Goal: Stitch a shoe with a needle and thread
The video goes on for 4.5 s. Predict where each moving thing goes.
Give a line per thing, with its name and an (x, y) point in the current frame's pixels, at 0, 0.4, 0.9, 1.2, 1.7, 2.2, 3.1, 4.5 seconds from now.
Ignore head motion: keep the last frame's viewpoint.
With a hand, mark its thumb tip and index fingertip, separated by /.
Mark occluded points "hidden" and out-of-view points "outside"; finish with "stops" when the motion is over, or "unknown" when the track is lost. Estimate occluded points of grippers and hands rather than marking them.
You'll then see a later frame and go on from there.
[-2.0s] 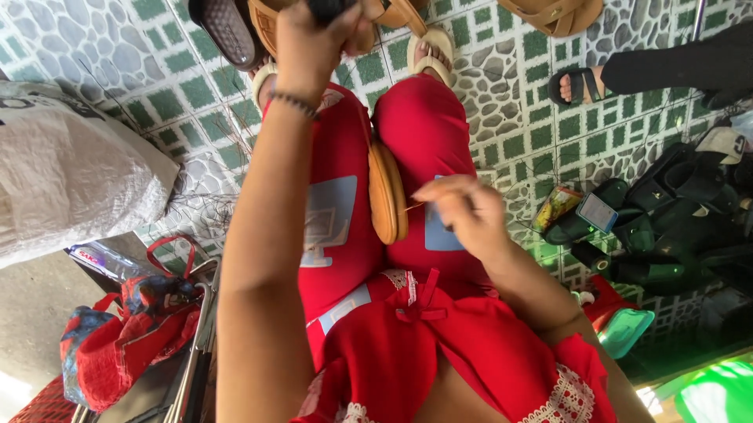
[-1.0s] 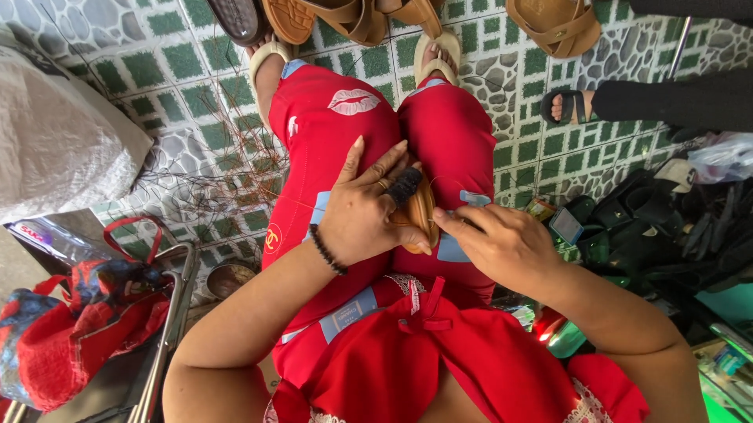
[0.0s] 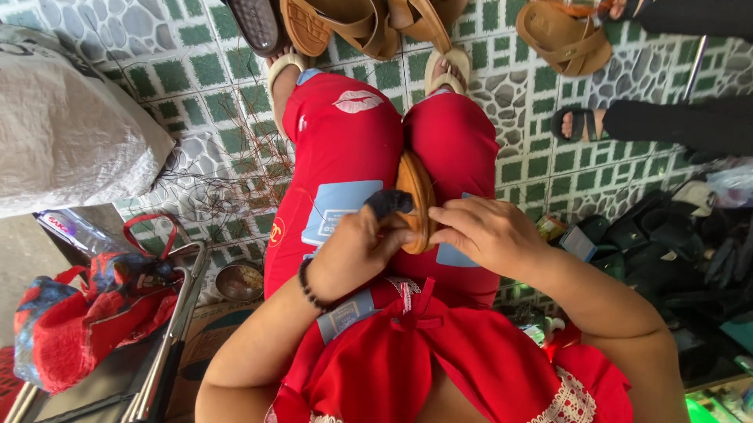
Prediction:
tan sandal being stitched: (414, 201) (437, 199) (437, 235) (437, 235) (437, 235) (437, 235) (437, 241) (402, 222)
stitching awl with dark handle: (445, 219) (529, 215) (486, 221) (467, 197) (630, 224) (467, 237) (527, 236) (428, 262)
thin orange thread: (415, 213) (450, 194) (436, 222) (424, 206) (428, 213) (435, 224) hidden hidden
left hand: (419, 239)/(411, 215) (421, 216)/(412, 208) (460, 260)/(454, 255) (433, 228)/(439, 240) (408, 233)/(389, 195) (414, 151)/(423, 139) (451, 223)/(426, 155) (416, 285)/(402, 209)
right hand: (435, 233)/(430, 214) (522, 217)/(492, 207) (448, 219)/(446, 215) (435, 203)/(431, 206) (663, 194)/(683, 198) (444, 250)/(448, 229) (583, 228)/(562, 213) (426, 271)/(421, 259)

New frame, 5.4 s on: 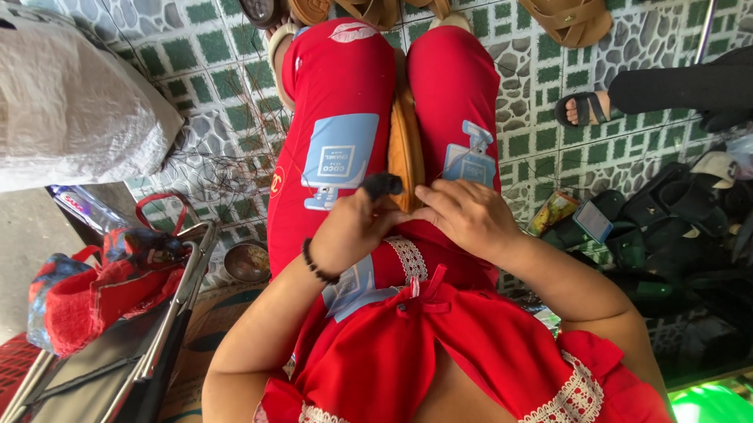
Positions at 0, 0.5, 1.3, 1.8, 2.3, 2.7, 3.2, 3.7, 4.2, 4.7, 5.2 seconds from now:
tan sandal being stitched: (405, 147) (401, 149) (401, 149) (401, 149) (401, 149) (401, 149) (400, 145) (400, 147) (394, 148) (410, 139) (395, 128)
stitching awl with dark handle: (428, 197) (521, 191) (441, 217) (442, 209) (444, 200) (476, 193) (436, 187) (418, 188) (422, 183) (514, 167) (472, 192)
thin orange thread: hidden (435, 188) (377, 171) (429, 193) (380, 83) (425, 192) hidden hidden hidden (436, 180) (431, 186)
left hand: (412, 214)/(403, 196) (404, 181)/(394, 177) (428, 250)/(418, 247) (383, 185)/(405, 174) outside (214, 83)/(203, 80) (405, 212)/(398, 112) (413, 205)/(393, 120) (403, 183)/(385, 174) (413, 178)/(400, 172) (408, 175)/(397, 180)
right hand: (419, 208)/(418, 192) (511, 201)/(487, 184) (434, 212)/(427, 199) (569, 168)/(584, 149) (419, 204)/(414, 205) (481, 192)/(470, 181) (438, 195)/(418, 178) (418, 186)/(420, 173) (420, 190)/(415, 174) (487, 168)/(494, 172) (447, 187)/(440, 184)

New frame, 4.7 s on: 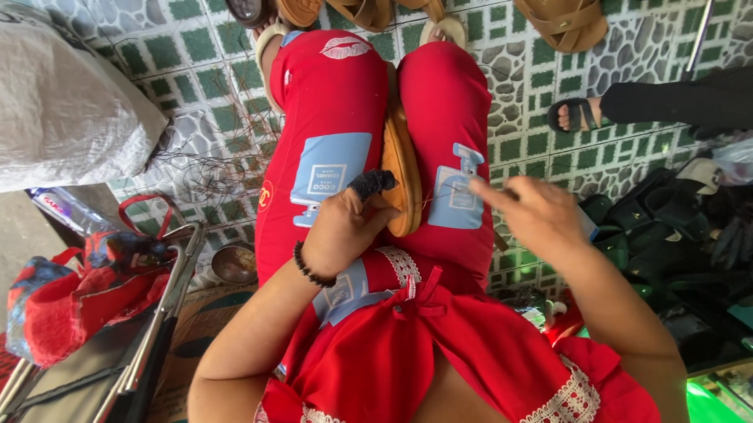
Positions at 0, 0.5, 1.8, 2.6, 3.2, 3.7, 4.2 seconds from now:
tan sandal being stitched: (400, 170) (385, 166) (385, 166) (385, 166) (389, 164) (389, 174) (394, 174)
stitching awl with dark handle: (504, 194) (461, 220) (446, 229) (428, 208) (420, 197) (412, 209) (421, 206)
thin orange thread: (426, 201) (421, 209) (432, 158) stops
left hand: (402, 207)/(390, 200) (397, 206)/(386, 210) (392, 23)/(393, 28) (370, 200)/(351, 117) (405, 225)/(393, 135) (372, 241)/(367, 231) (396, 216)/(376, 211)
right hand: (477, 195)/(484, 196) (437, 214)/(429, 210) (420, 239)/(420, 245) (432, 206)/(409, 191) (420, 204)/(410, 191) (410, 210)/(410, 193) (417, 213)/(411, 198)

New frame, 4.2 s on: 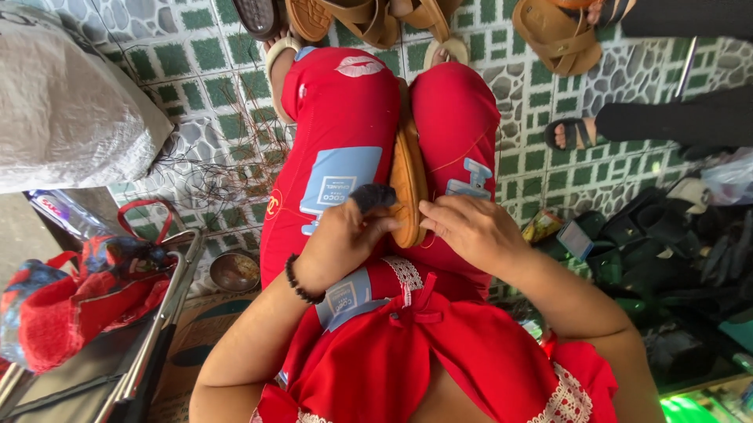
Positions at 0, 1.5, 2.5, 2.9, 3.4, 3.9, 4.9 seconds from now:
tan sandal being stitched: (407, 182) (407, 174) (407, 174) (407, 174) (403, 165) (397, 173) (428, 159)
stitching awl with dark handle: (433, 214) hidden (461, 206) (450, 202) (438, 202) (424, 200) (519, 191)
thin orange thread: (445, 165) (429, 213) (390, 106) (420, 206) (425, 194) (430, 181) (450, 190)
left hand: (409, 223)/(389, 218) (411, 256)/(408, 213) outside/(400, 4) (231, 114)/(219, 90) (416, 206)/(407, 136) (408, 215)/(393, 147) (410, 191)/(399, 185)
right hand: (429, 221)/(424, 206) (470, 218)/(472, 207) (444, 199)/(433, 204) (451, 208)/(439, 189) (450, 205)/(424, 192) (422, 204)/(423, 192) (514, 201)/(480, 185)

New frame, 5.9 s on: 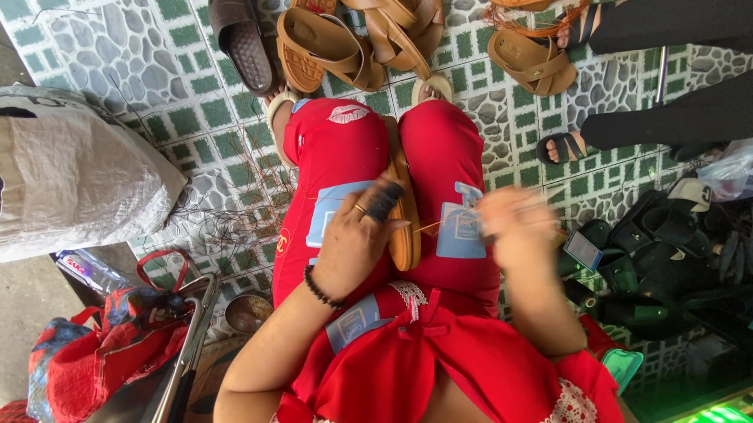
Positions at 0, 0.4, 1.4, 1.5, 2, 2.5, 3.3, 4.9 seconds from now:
tan sandal being stitched: (404, 211) (404, 211) (419, 220) (413, 193) (403, 227) (400, 225) (388, 227) (372, 412)
stitching awl with dark handle: hidden hidden (515, 230) (520, 242) (444, 273) (431, 268) (417, 267) hidden
thin orange thread: (428, 226) (433, 229) hidden hidden (401, 292) (440, 228) stops
left hand: (407, 222)/(387, 217) (406, 212)/(417, 202) (438, 206)/(396, 140) (430, 224)/(419, 173) (375, 273)/(354, 238) (409, 296)/(392, 207) (399, 282)/(381, 234) (448, 304)/(443, 288)
right hand: (488, 206)/(490, 207) (519, 204)/(515, 190) (546, 215)/(537, 212) (548, 227)/(536, 219) (447, 278)/(435, 267) (439, 274)/(419, 263) (416, 271)/(415, 257) unknown

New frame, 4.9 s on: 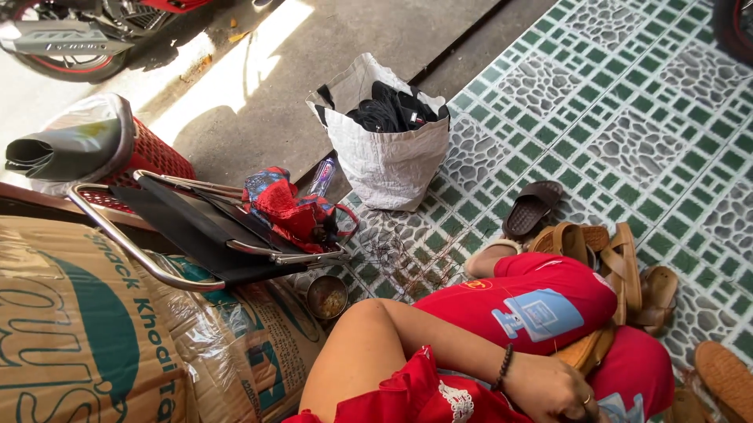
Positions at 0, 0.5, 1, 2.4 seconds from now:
tan sandal being stitched: (585, 349) (585, 349) (585, 349) (654, 338)
left hand: outside/(572, 421) (575, 422)/(589, 419) (585, 375)/(600, 385) (563, 390)/(603, 344)

